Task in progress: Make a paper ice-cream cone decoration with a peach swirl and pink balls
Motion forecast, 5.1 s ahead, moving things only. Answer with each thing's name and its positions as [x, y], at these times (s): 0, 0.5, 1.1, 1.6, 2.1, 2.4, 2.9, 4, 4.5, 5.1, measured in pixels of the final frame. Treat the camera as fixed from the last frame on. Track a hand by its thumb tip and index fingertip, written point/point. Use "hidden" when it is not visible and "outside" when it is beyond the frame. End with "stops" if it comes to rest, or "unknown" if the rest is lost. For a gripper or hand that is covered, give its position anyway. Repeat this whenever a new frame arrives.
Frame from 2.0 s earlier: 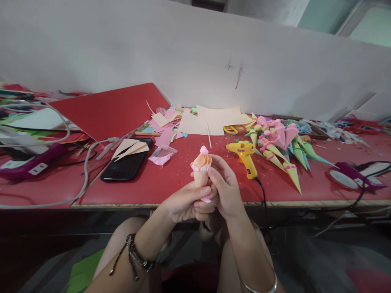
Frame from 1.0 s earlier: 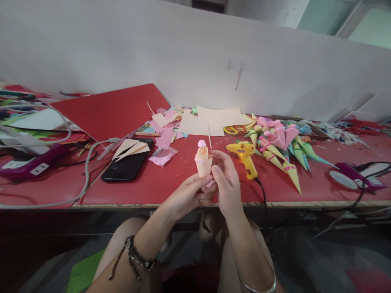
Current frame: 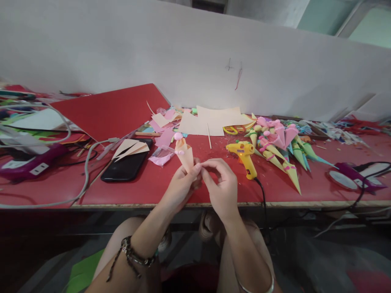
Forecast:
peach paper ice-cream cone with pink balls: [185, 154] [183, 153] [185, 154] [186, 154] [185, 154] [186, 154] [186, 154] [203, 164] stops
left hand: [204, 164]/[199, 168] [202, 162]/[198, 173] [203, 162]/[199, 175] [205, 163]/[199, 176] [205, 163]/[199, 175] [204, 163]/[200, 175] [205, 163]/[199, 176] [219, 178]/[210, 187] [220, 179]/[211, 191] [222, 182]/[211, 192]
right hand: [204, 169]/[199, 168] [220, 162]/[218, 160] [216, 162]/[214, 157] [216, 161]/[217, 155] [217, 161]/[214, 157] [218, 160]/[216, 167] [218, 161]/[217, 162] [211, 165]/[210, 164] [209, 166]/[206, 163] [215, 164]/[213, 163]

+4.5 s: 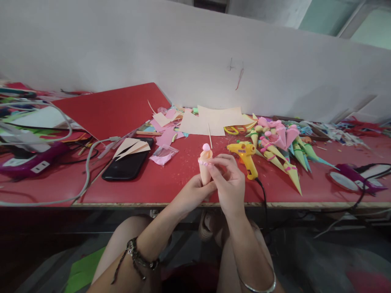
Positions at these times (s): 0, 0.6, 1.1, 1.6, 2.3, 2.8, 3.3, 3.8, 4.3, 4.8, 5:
peach paper ice-cream cone with pink balls: [205, 165] [207, 165] [206, 165] [206, 166] [206, 165] [185, 153] [184, 153] [187, 153] [191, 155] stops
small lump of pink clay: hidden hidden hidden hidden hidden [201, 166] [202, 166] [201, 165] [206, 173] stops
left hand: [222, 179]/[212, 191] [223, 182]/[212, 192] [224, 182]/[213, 191] [223, 181]/[213, 190] [223, 182]/[212, 191] [203, 160]/[197, 172] [202, 160]/[198, 174] [206, 163]/[198, 176] [209, 166]/[205, 178] stops
right hand: [210, 165]/[208, 163] [217, 163]/[214, 163] [213, 163]/[210, 155] [213, 164]/[208, 157] [213, 164]/[209, 157] [204, 168]/[202, 162] [203, 169]/[198, 166] [217, 163]/[213, 163] [216, 162]/[216, 161] [222, 160]/[220, 163] [221, 160]/[219, 155]

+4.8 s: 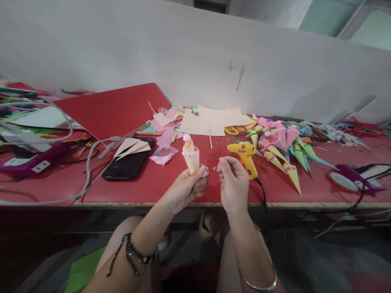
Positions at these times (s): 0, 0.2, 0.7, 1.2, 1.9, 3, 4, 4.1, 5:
peach paper ice-cream cone with pink balls: [191, 155] [191, 155] [200, 160] [205, 163] [204, 165] [205, 166] [185, 154] stops
small lump of pink clay: [205, 173] [205, 173] [212, 180] [217, 184] [217, 187] [217, 190] [201, 166] stops
left hand: [209, 166]/[205, 177] [209, 166]/[205, 177] [217, 173]/[209, 182] [221, 177]/[212, 187] [222, 179]/[212, 191] [222, 183]/[213, 193] [202, 160]/[200, 174] [202, 160]/[198, 175] [203, 160]/[201, 171]
right hand: [222, 160]/[220, 163] [221, 160]/[219, 155] [222, 161]/[218, 159] [216, 162]/[211, 159] [212, 163]/[207, 154] [212, 164]/[205, 158] [201, 170]/[197, 166] [203, 169]/[198, 165] [226, 158]/[222, 160]

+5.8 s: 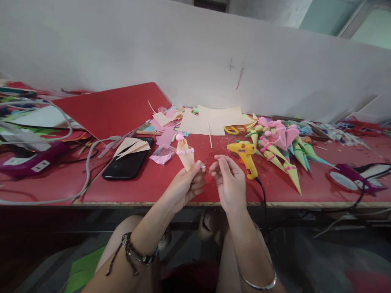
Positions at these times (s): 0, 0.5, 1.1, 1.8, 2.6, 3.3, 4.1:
peach paper ice-cream cone with pink balls: [186, 154] [187, 154] [188, 155] [199, 163] [201, 165] stops
small lump of pink clay: [203, 168] [204, 170] [205, 171] [210, 188] [210, 192] [211, 193] [212, 196]
left hand: [204, 160]/[202, 172] [205, 160]/[203, 174] [205, 161]/[204, 175] [214, 178]/[206, 192] [214, 183]/[206, 199] [214, 183]/[207, 200] [216, 184]/[208, 202]
right hand: [220, 158]/[216, 158] [218, 160]/[216, 157] [217, 160]/[215, 157] [222, 161]/[220, 160] [212, 165]/[209, 163] [215, 165]/[209, 162] [213, 165]/[204, 157]

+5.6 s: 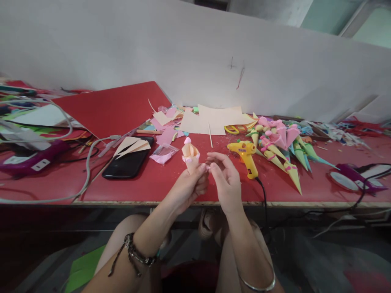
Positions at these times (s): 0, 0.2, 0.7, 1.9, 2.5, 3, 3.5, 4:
peach paper ice-cream cone with pink balls: [191, 157] [186, 155] [187, 155] [187, 155] [198, 160] [204, 163] stops
left hand: [210, 163]/[203, 175] [205, 160]/[198, 172] [206, 161]/[198, 173] [206, 160]/[202, 170] [216, 168]/[208, 178] [220, 168]/[218, 180] [219, 170]/[217, 181] [218, 169]/[213, 185]
right hand: [212, 164]/[209, 155] [207, 166]/[200, 159] [211, 165]/[204, 166] [216, 162]/[214, 155] [213, 165]/[208, 162] [210, 164]/[205, 159] [210, 165]/[206, 158] [211, 165]/[208, 156]

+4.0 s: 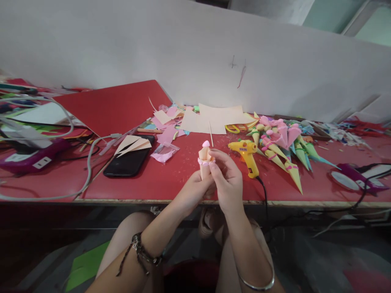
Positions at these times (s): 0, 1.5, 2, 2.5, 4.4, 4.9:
peach paper ice-cream cone with pink balls: [205, 162] [205, 170] [206, 176] [206, 163] [320, 147] [304, 139]
small lump of pink clay: hidden hidden [190, 165] [190, 165] [197, 162] [197, 163]
left hand: [219, 168]/[214, 184] [199, 172]/[202, 172] [189, 167]/[189, 167] [190, 168]/[189, 170] [196, 162]/[198, 165] [197, 163]/[198, 166]
right hand: [212, 164]/[209, 154] [195, 178]/[196, 157] [197, 173]/[193, 161] [202, 173]/[191, 171] [313, 149]/[304, 153] [295, 142]/[297, 140]

